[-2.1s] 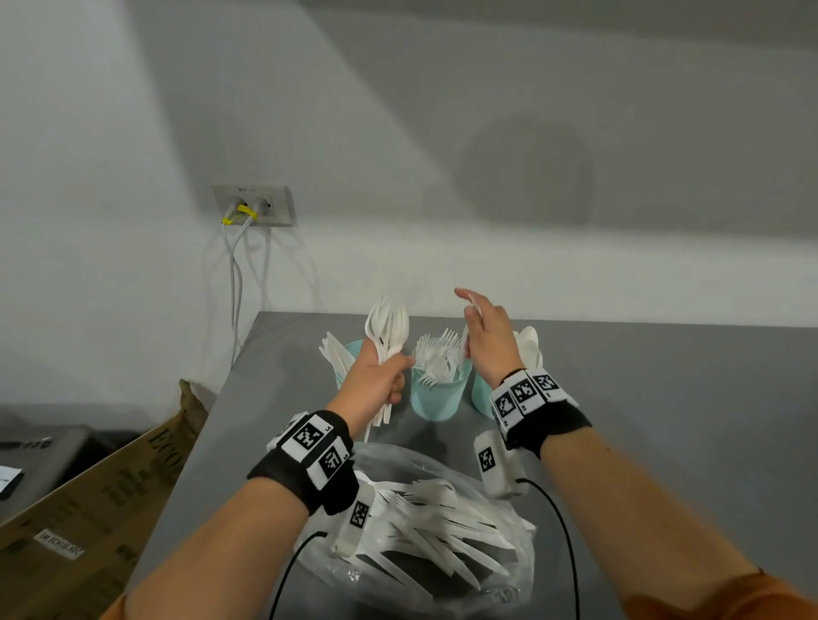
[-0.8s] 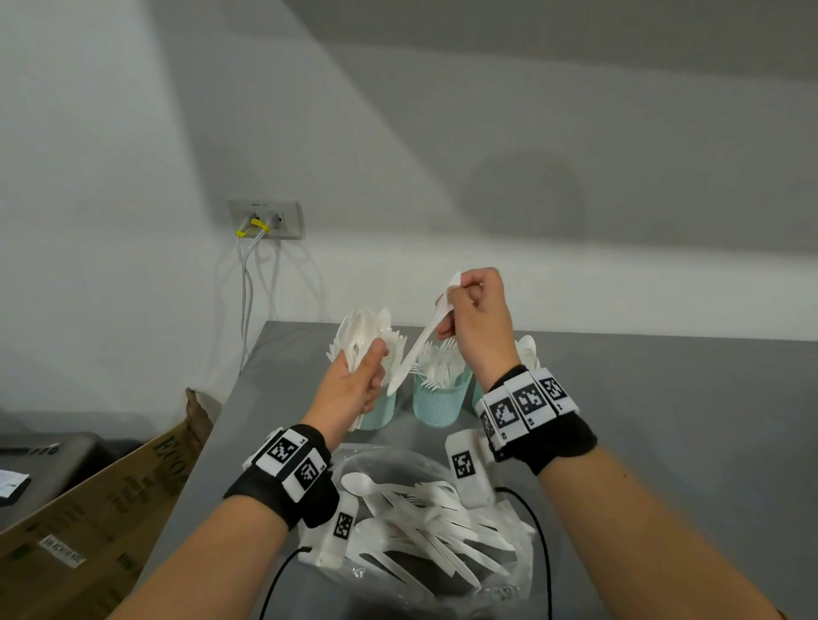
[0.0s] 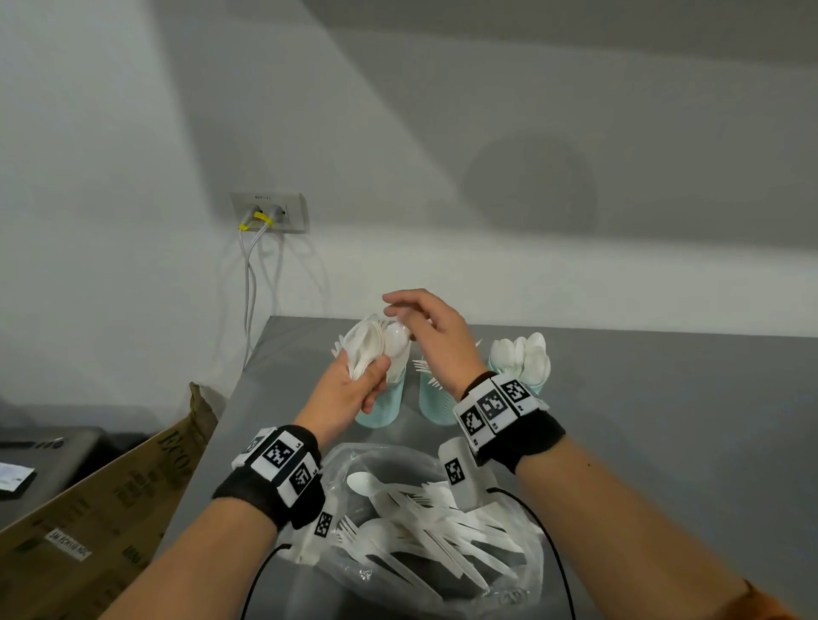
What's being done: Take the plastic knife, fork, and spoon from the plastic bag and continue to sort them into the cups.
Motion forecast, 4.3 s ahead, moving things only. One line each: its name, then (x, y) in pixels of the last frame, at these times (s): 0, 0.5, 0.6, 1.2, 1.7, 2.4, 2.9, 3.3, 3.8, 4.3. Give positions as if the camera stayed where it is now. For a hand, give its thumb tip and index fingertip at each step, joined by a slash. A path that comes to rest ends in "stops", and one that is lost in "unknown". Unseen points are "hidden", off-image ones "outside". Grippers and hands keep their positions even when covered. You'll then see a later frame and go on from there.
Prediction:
bunch of white plastic spoons and forks: (367, 350) (373, 352) (375, 354) (409, 354) (421, 344) (404, 335) (425, 336) (496, 336) (572, 332) (547, 356)
white plastic fork: hidden (411, 311) (424, 305) (443, 328) (579, 243) (498, 315) (452, 356) hidden hidden hidden
white plastic fork: hidden hidden hidden hidden (513, 266) (498, 315) (452, 356) hidden hidden hidden
left hand: (387, 353)/(386, 369) (395, 354)/(389, 370) (395, 360)/(392, 361) (431, 360)/(422, 359) (438, 346)/(430, 354) (416, 340)/(423, 335) (438, 352)/(429, 337) (499, 368)/(510, 337) (514, 393)/(508, 373) (522, 381)/(507, 365)
right hand: (401, 309)/(384, 302) (426, 282)/(429, 278) (447, 257)/(446, 254) (415, 322)/(404, 323) (546, 226)/(544, 222) (491, 292)/(469, 285) (465, 349)/(456, 343) (466, 337)/(468, 345) (549, 331)/(553, 351) (520, 368)/(536, 357)

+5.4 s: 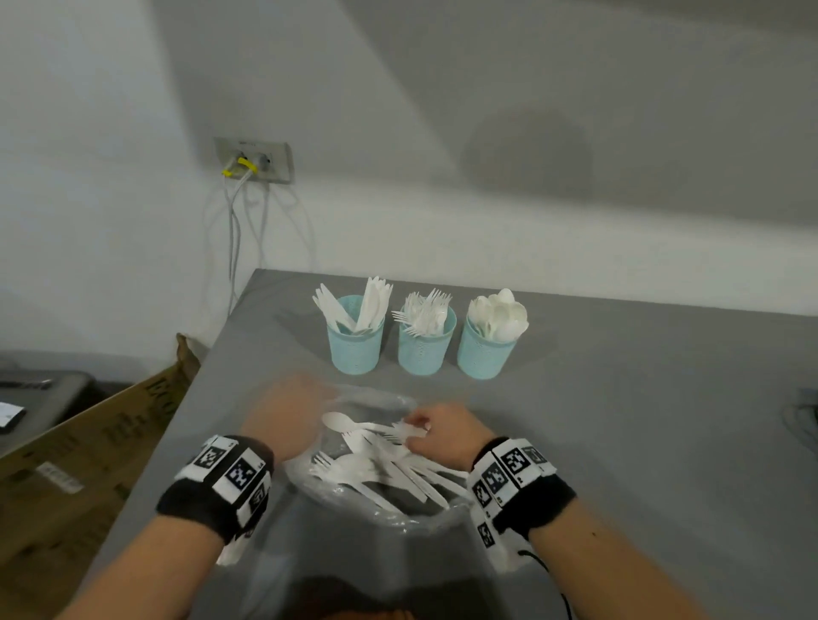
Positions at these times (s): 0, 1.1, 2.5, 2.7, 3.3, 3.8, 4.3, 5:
large bunch of mixed white plastic cutlery: (387, 454) (367, 441) (398, 376) (393, 360) (373, 375) (382, 374) (363, 348) (348, 338)
left hand: (319, 424)/(339, 394) (312, 446)/(331, 368) (349, 391)/(351, 364) (406, 428)/(401, 379) (398, 397)/(397, 377) (402, 397)/(399, 396) (389, 363)/(395, 351) (376, 350)/(371, 355)
right hand: (407, 439)/(403, 420) (383, 473)/(394, 458) (380, 382)/(385, 378) (367, 365)/(365, 358) (384, 333)/(363, 330) (410, 337)/(388, 333) (382, 323)/(387, 306) (414, 245)/(404, 240)

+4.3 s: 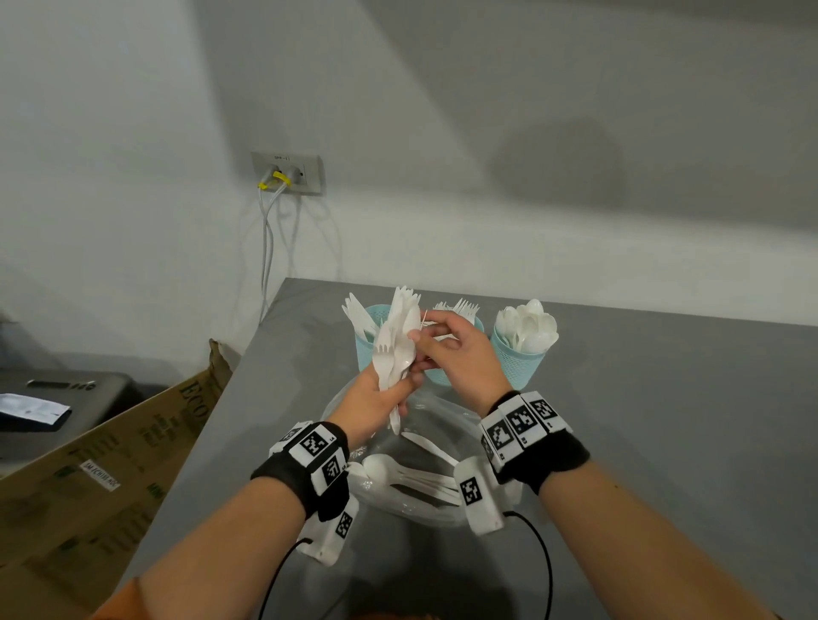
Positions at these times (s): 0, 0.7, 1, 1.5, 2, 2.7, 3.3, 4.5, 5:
large bunch of mixed white plastic cutlery: (394, 358) (380, 348) (377, 344) (366, 340) (368, 330) (329, 312) (330, 311) (352, 318) (357, 311)
white plastic knife: hidden (449, 269) (419, 289) (478, 198) (412, 266) (404, 278) (396, 281) hidden hidden
white plastic knife: hidden hidden hidden (456, 225) (409, 268) (400, 282) (393, 287) hidden hidden
left hand: (418, 373)/(424, 361) (406, 359)/(400, 365) (408, 361)/(396, 362) (388, 363)/(378, 361) (390, 354)/(381, 345) (352, 320)/(345, 320) (353, 319)/(346, 319) (370, 333)/(360, 306) (381, 327)/(368, 302)
right hand: (412, 333)/(417, 316) (446, 256)/(436, 251) (389, 297)/(392, 298) (468, 156)/(462, 163) (372, 277)/(373, 276) (400, 246)/(396, 253) (390, 245)/(378, 259) (364, 292)/(359, 283) (366, 270)/(365, 259)

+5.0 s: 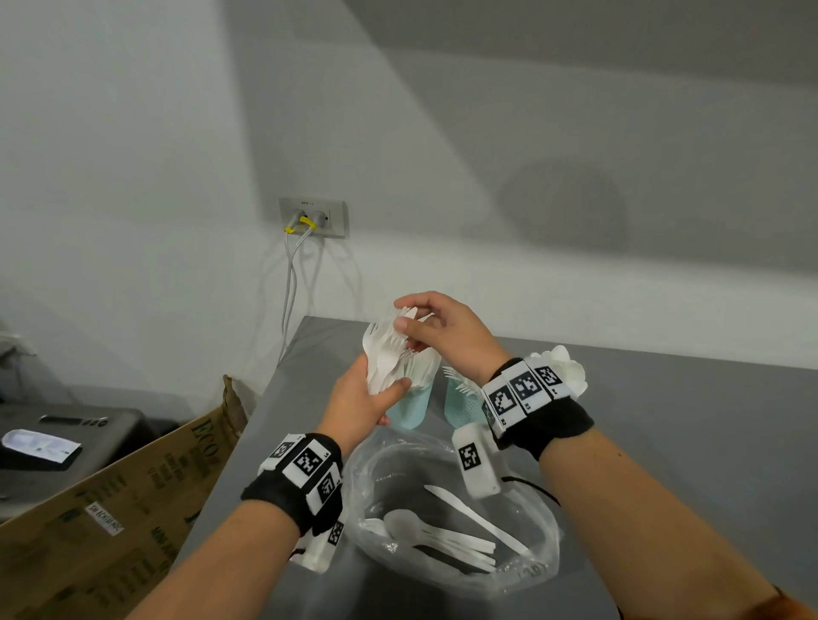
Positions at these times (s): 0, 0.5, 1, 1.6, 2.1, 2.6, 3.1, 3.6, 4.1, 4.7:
large bunch of mixed white plastic cutlery: (383, 359) (384, 357) (373, 357) (362, 357) (370, 355) (370, 355) (369, 345) (405, 350) (446, 342) (432, 331)
few white plastic knives: hidden (408, 325) (438, 269) (410, 358) hidden hidden hidden hidden hidden hidden
white plastic knife: hidden hidden hidden hidden hidden (414, 283) (416, 358) hidden hidden hidden
few white plastic forks: hidden hidden hidden hidden hidden hidden hidden hidden (473, 353) (519, 333)
left hand: (408, 376)/(394, 350) (404, 376)/(385, 339) (397, 376)/(377, 350) (378, 377)/(360, 353) (384, 377)/(366, 357) (393, 370)/(374, 354) (380, 352)/(383, 367) (431, 369)/(415, 355) (458, 347)/(464, 358) (443, 343)/(444, 346)
right hand: (397, 320)/(395, 308) (403, 322)/(399, 316) (459, 229)/(456, 231) (419, 344)/(408, 346) (385, 332)/(383, 328) (455, 236)/(452, 235) (423, 356)/(419, 360) (411, 346)/(423, 342) (478, 345)/(468, 334) (545, 298)/(527, 291)

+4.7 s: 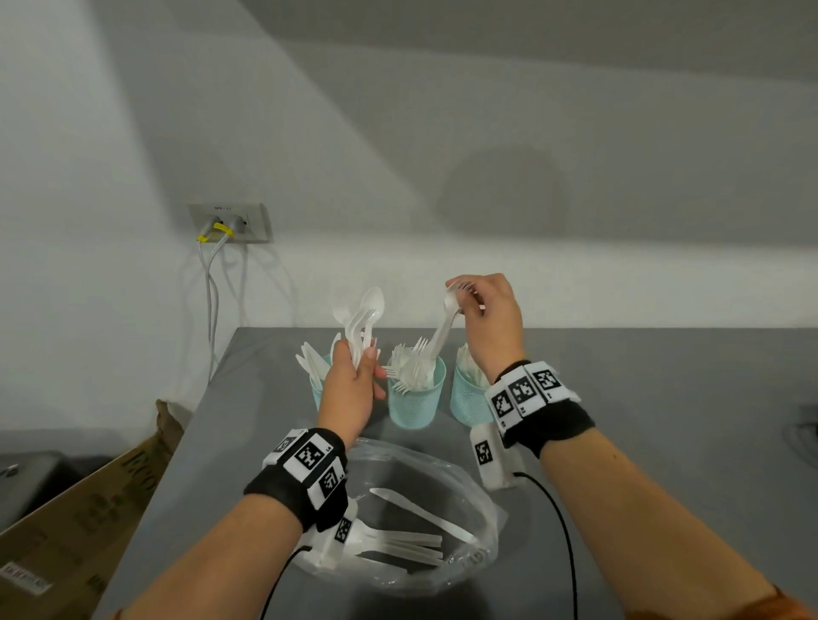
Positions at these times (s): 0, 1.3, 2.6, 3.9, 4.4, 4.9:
clear plastic bag: (403, 516) (403, 516) (403, 516) (386, 509) (411, 508) (410, 511)
large bunch of mixed white plastic cutlery: (358, 332) (393, 339) (395, 338) hidden hidden hidden
small bunch of mixed white plastic cutlery: (390, 543) (390, 543) (390, 543) (390, 543) (370, 530) (380, 524)
few white plastic forks: hidden (407, 341) (421, 357) hidden hidden hidden
left hand: (370, 343)/(372, 346) (390, 368)/(388, 348) (386, 359)/(393, 365) (317, 513)/(322, 457) (339, 570)/(321, 451) (340, 558)/(317, 451)
right hand: (465, 289)/(447, 284) (378, 329)/(405, 309) (436, 359)/(427, 356) (411, 442)/(397, 441) (383, 566)/(384, 510) (404, 538)/(398, 505)

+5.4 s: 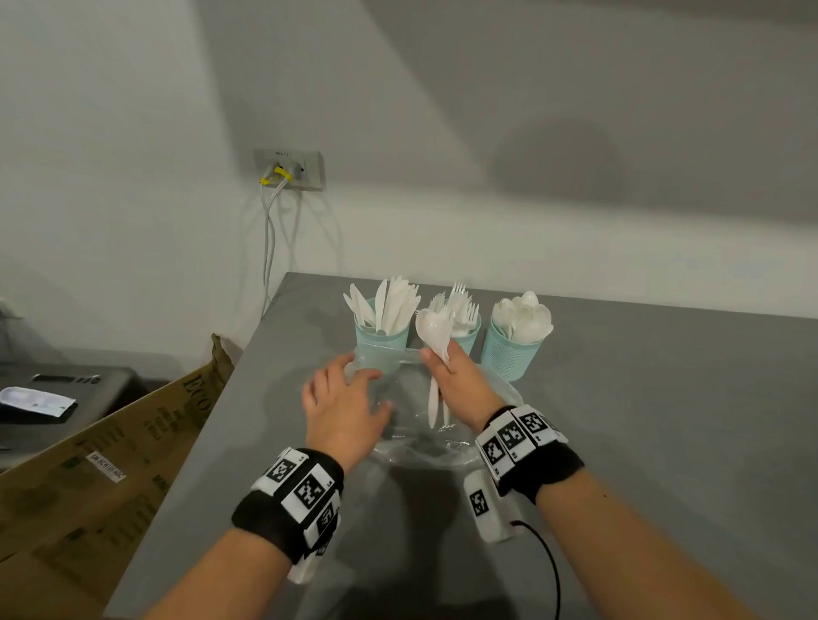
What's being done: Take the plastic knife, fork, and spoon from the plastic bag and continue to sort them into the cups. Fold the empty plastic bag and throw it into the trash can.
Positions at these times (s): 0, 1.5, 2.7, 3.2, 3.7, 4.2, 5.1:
clear plastic bag: (428, 415) (440, 387) (440, 387) (440, 387) (440, 387) (440, 387) (442, 407)
small bunch of mixed white plastic cutlery: (436, 352) (455, 306) (440, 284) (410, 282) (441, 290) (549, 285) hidden
few white plastic forks: hidden hidden (463, 302) (478, 273) hidden hidden hidden
left hand: (391, 400)/(381, 365) (379, 313)/(369, 328) (444, 304)/(441, 306) (414, 298)/(412, 300) (435, 315)/(440, 306) (429, 356)/(438, 350) (353, 386)/(348, 384)
right hand: (421, 347)/(421, 338) (441, 303)/(433, 321) (458, 284)/(463, 281) (480, 251)/(494, 225) (453, 283)/(442, 296) (521, 285)/(524, 292) (492, 346)/(505, 353)

